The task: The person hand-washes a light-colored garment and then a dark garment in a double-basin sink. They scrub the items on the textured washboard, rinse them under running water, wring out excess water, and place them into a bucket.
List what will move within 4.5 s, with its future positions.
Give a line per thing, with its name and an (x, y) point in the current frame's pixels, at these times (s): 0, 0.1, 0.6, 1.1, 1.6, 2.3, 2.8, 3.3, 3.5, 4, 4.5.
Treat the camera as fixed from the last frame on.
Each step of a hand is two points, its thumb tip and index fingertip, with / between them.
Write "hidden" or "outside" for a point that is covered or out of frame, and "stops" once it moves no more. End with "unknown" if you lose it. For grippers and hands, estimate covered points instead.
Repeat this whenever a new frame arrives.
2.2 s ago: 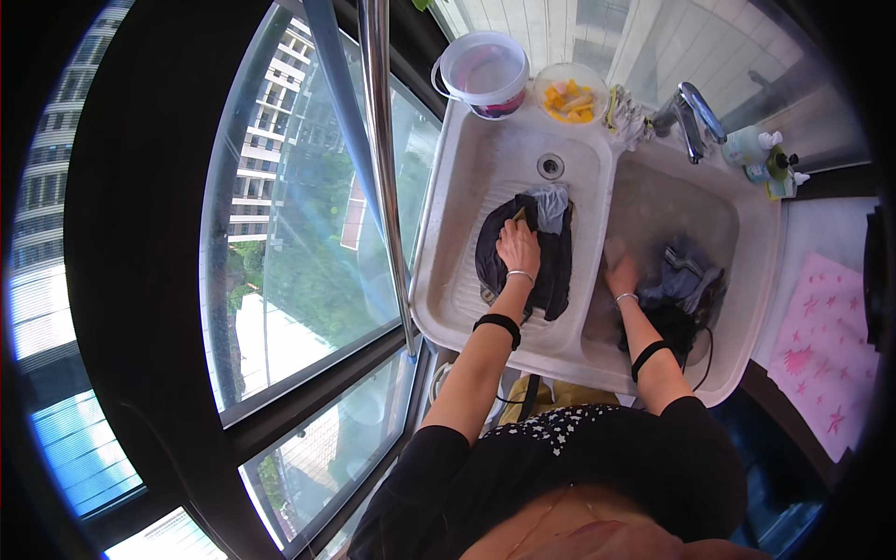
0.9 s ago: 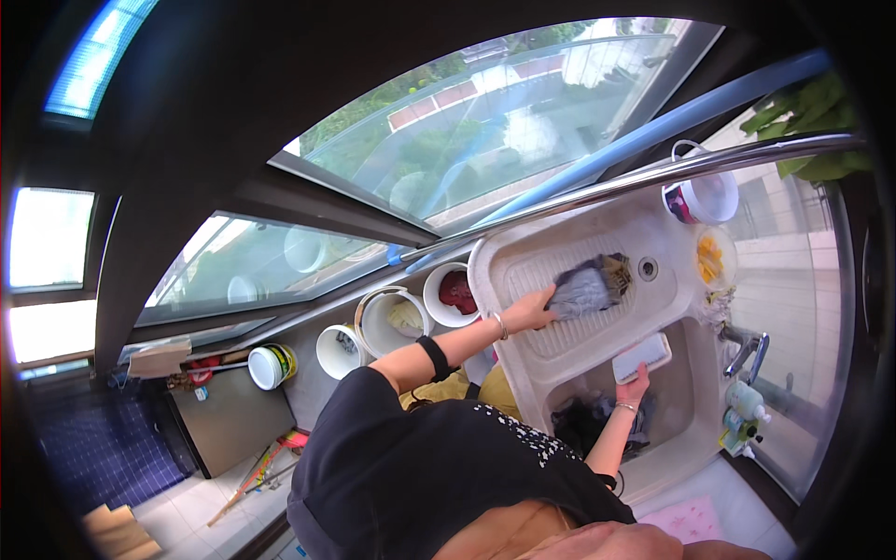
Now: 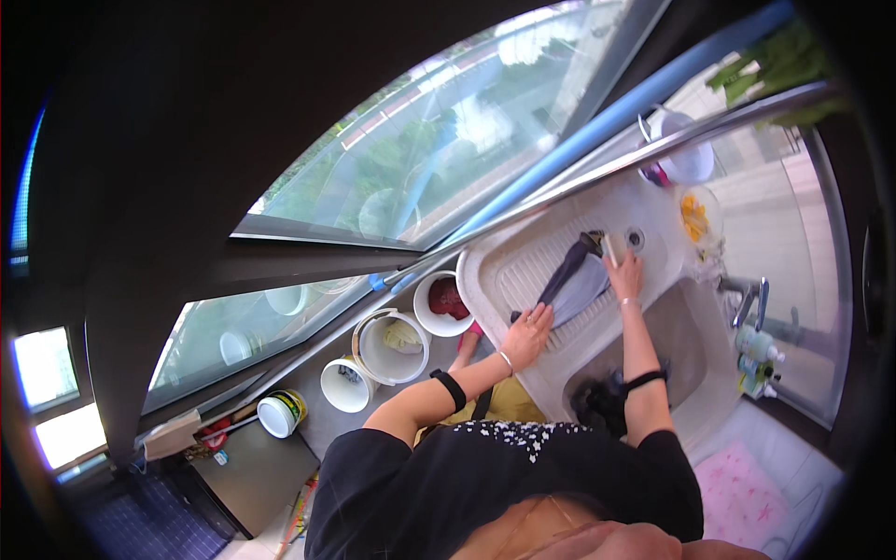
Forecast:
dark gray underwear: (574, 277) (571, 283) (582, 277) (587, 272) (617, 271) (587, 272) (587, 273) (587, 270) (605, 263) (620, 255) (603, 268)
wooden scrub brush: (615, 251) (598, 261) (556, 296) (547, 286) (652, 322) (546, 308) (576, 271) (610, 241) (613, 248) (661, 332) (635, 346)
left hand: (541, 337)/(550, 315) (538, 338)/(548, 319) (532, 339)/(543, 322) (533, 336)/(543, 321) (622, 263)/(617, 263) (540, 321)/(556, 296) (529, 323)/(546, 307) (547, 285)/(554, 281) (575, 258)/(582, 253) (587, 184)/(595, 174) (574, 311)/(590, 287)
right hand: (593, 271)/(616, 258) (581, 283)/(606, 269) (559, 303)/(577, 280) (549, 293)/(571, 270) (655, 316)/(653, 313) (552, 322)/(565, 292) (562, 289)/(578, 259) (603, 259)/(620, 245) (607, 264)/(622, 248) (646, 336)/(671, 308) (635, 340)/(645, 339)

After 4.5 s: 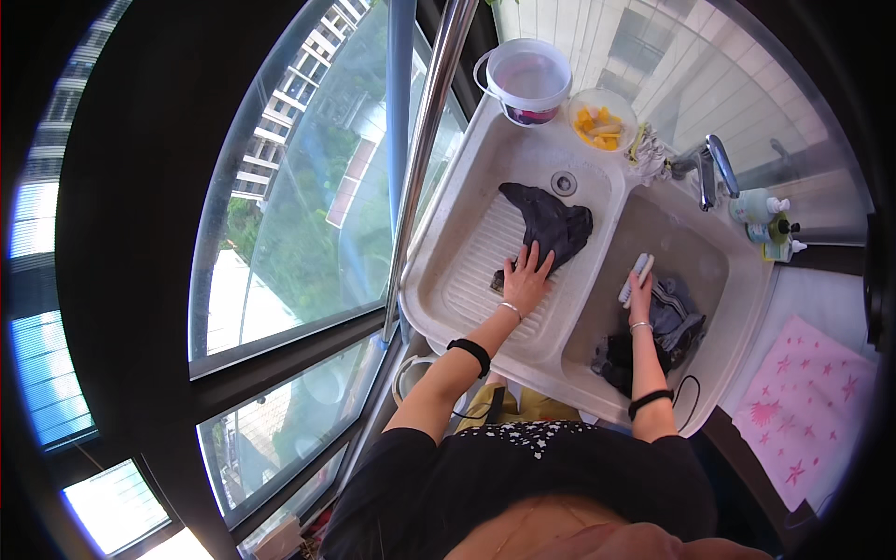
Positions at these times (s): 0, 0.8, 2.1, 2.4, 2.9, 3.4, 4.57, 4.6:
dark gray underwear: (550, 228) (527, 247) (542, 254) (553, 232) (536, 242) (531, 242) (566, 213) (565, 213)
wooden scrub brush: (636, 279) (543, 215) (550, 179) (642, 250) (611, 262) (529, 235) (613, 304) (613, 304)
left hand: (546, 283)/(548, 253) (513, 310)/(519, 288) (510, 318)/(514, 308) (541, 242)/(541, 242) (512, 289)/(498, 268) (511, 320)/(513, 294) (540, 214)/(545, 215) (533, 206)/(542, 205)
right hand: (630, 275)/(643, 266) (539, 246)/(544, 216) (554, 193)/(566, 170) (632, 247)/(641, 242) (592, 279)/(616, 261) (531, 266)/(534, 234) (618, 283)/(615, 281) (626, 278)/(616, 280)

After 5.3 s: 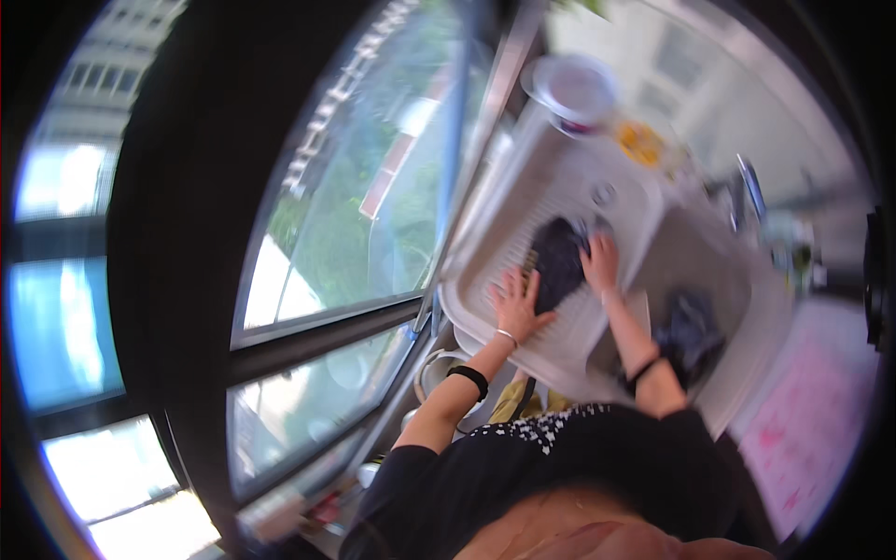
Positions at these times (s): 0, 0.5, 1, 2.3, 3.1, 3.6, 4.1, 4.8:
dark gray underwear: (557, 260) (573, 249) (578, 262) (578, 263) (571, 279) (576, 267) (572, 278) (552, 294)
left hand: (552, 315)/(535, 274) (573, 284)/(554, 248) (577, 288)/(567, 257) (576, 297)/(571, 263) (577, 297)/(572, 264) (578, 293)/(572, 262) (572, 299)/(565, 265) (563, 308)/(567, 274)
right hand: (579, 257)/(588, 243) (571, 231)/(578, 220) (572, 246)/(579, 235) (573, 233)/(579, 227) (567, 252)/(575, 255) (571, 244)/(578, 243) (565, 247)/(573, 251) (544, 283)/(552, 284)

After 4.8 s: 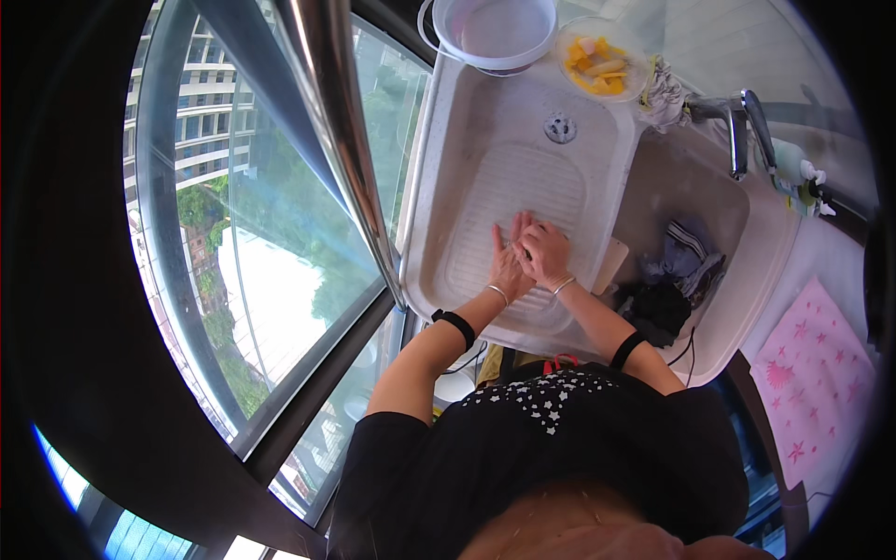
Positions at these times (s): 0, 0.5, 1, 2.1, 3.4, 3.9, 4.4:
dark gray underwear: (526, 252) (536, 218) (586, 235) (614, 262) (630, 228) (633, 193) (632, 197)
left hand: (542, 261)/(537, 223) (531, 235)/(523, 219) (506, 215)/(517, 212) (518, 213)/(544, 204) (611, 217)/(622, 182) (621, 188)/(622, 189) (630, 192)/(610, 178)
right hand: (514, 245)/(523, 244) (535, 201)/(533, 202) (657, 229)/(646, 237) (734, 261)/(729, 253) (639, 197)/(644, 176) (643, 197)/(643, 203) (655, 174)/(654, 180)

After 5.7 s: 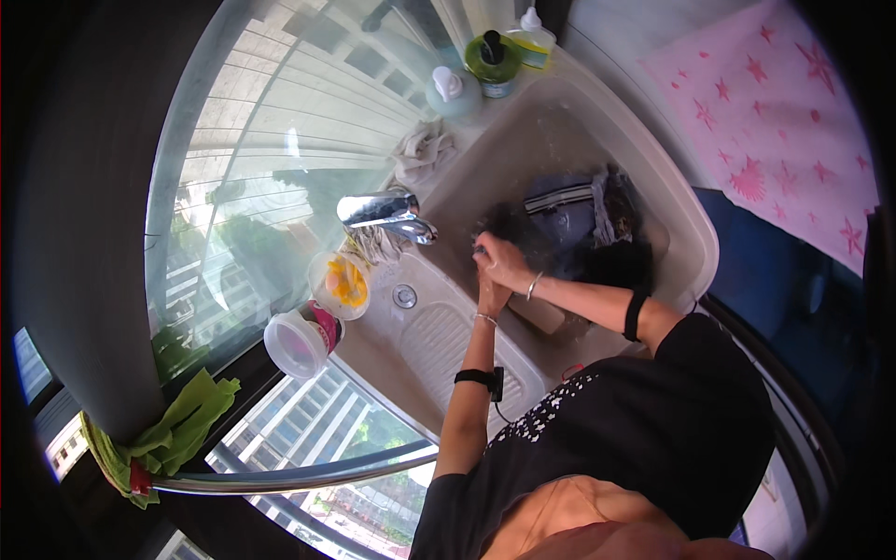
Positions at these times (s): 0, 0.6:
dark gray underwear: (493, 232) (490, 297)
left hand: (510, 266)/(495, 247) (490, 321)/(474, 295)
right hand: (479, 255)/(481, 244) (486, 264)/(482, 269)

